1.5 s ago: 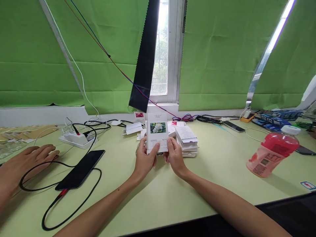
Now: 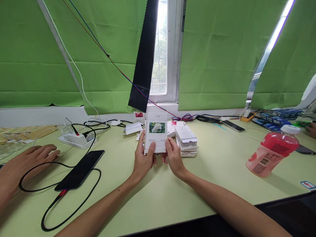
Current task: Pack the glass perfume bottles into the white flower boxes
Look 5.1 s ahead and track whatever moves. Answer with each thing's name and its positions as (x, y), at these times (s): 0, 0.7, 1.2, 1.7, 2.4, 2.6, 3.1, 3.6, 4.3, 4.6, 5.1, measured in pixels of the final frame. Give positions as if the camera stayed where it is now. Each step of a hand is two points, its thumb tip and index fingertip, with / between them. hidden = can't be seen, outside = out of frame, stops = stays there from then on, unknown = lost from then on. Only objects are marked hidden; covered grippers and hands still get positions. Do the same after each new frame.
left hand: (156, 141)/(145, 130) (156, 140)/(145, 129) (157, 141)/(146, 129) (156, 141)/(146, 129) (152, 140)/(146, 130) (150, 139)/(146, 130) (148, 138)/(145, 131) (148, 138)/(144, 131) (153, 142)/(146, 131) stops
right hand: (165, 140)/(161, 143) (165, 140)/(161, 144) (165, 140)/(161, 144) (165, 140)/(161, 145) (162, 143)/(163, 130) (159, 145)/(157, 134) (154, 152)/(153, 138) (155, 152)/(153, 139) (159, 147)/(157, 137) stops

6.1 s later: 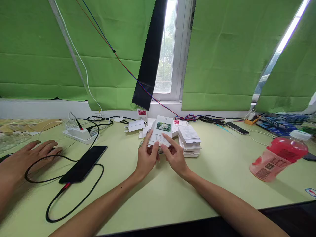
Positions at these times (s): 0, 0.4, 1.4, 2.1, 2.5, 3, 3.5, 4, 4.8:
left hand: (159, 141)/(152, 130) (159, 141)/(152, 129) (153, 137)/(154, 131) (159, 138)/(153, 132) stops
right hand: (161, 145)/(161, 135) (161, 145)/(161, 135) (162, 145)/(163, 132) (163, 144)/(164, 131) (170, 141)/(168, 130) (172, 137)/(175, 128) (168, 139)/(167, 130) (166, 140)/(166, 132) (161, 145)/(163, 131)

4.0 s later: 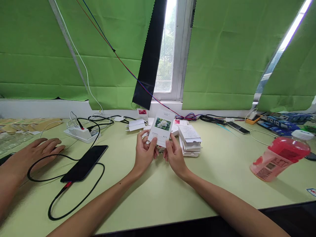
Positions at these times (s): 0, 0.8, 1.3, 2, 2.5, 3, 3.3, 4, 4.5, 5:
left hand: (158, 137)/(150, 132) (159, 138)/(151, 130) (159, 138)/(151, 128) (159, 138)/(152, 129) (159, 138)/(152, 129) (159, 139)/(153, 131) (159, 139)/(154, 131) (160, 139)/(154, 132) (159, 139)/(154, 132) (162, 142)/(153, 133)
right hand: (166, 140)/(166, 131) (162, 144)/(163, 131) (162, 144)/(163, 131) (162, 144)/(162, 131) (163, 144)/(162, 131) (163, 144)/(162, 132) (163, 144)/(162, 133) (163, 145)/(162, 134) (163, 145)/(164, 132) (166, 142)/(173, 127)

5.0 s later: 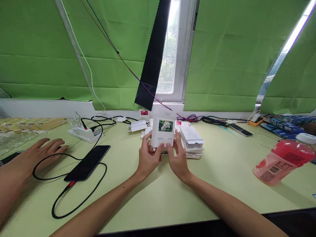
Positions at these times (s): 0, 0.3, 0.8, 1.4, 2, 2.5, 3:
white flower-print box: (164, 130) (170, 137) (169, 137) (173, 132) (188, 123) (187, 129) (189, 130)
left hand: (164, 143)/(155, 134) (171, 154)/(165, 146) (171, 157)/(162, 151) (169, 157)/(166, 143) (171, 161)/(174, 150) (172, 162)/(176, 155) (170, 162)/(173, 166)
right hand: (168, 143)/(176, 128) (169, 143)/(178, 128) (160, 148)/(177, 129) (170, 141)/(191, 125) (183, 130)/(193, 116) (184, 130)/(186, 123) (173, 140)/(168, 138)

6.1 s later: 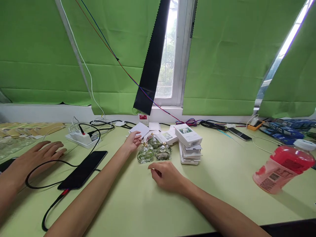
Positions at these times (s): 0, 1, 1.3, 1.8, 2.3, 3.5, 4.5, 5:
plain white cardboard insert: (140, 130) (148, 134) (154, 138) (152, 140) (153, 142) (154, 151) (157, 142) (153, 148)
left hand: (139, 129)/(141, 131) (149, 154)/(155, 143) (152, 160)/(160, 150) (150, 160)/(156, 150) (149, 163)/(157, 154) (150, 168)/(157, 156) (144, 156)/(148, 147) (153, 155)/(149, 144)
right hand: (154, 171)/(148, 174) (163, 149)/(167, 138) (163, 151)/(173, 135) (162, 153)/(167, 139) (165, 151)/(174, 135) (171, 158)/(162, 147) (165, 152)/(161, 155) (162, 162)/(152, 149)

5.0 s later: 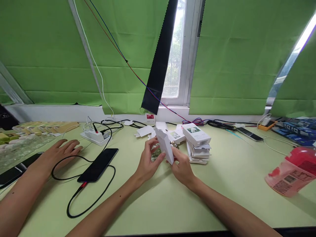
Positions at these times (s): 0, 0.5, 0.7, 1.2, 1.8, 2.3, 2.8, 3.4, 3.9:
plain white cardboard insert: (164, 145) (164, 148) (163, 148) (163, 149) (162, 148) (157, 145) (163, 148) stops
left hand: (164, 152)/(159, 141) (168, 159)/(157, 143) (167, 158)/(156, 143) (167, 157)/(156, 143) (166, 154)/(153, 144) (155, 142)/(149, 141) (161, 146)/(153, 144) stops
right hand: (172, 159)/(162, 146) (168, 162)/(160, 152) (168, 163)/(162, 157) (168, 164)/(163, 159) (163, 164)/(162, 160) (160, 166)/(160, 144) (160, 164)/(159, 151) (161, 162)/(159, 147) (161, 162)/(159, 148)

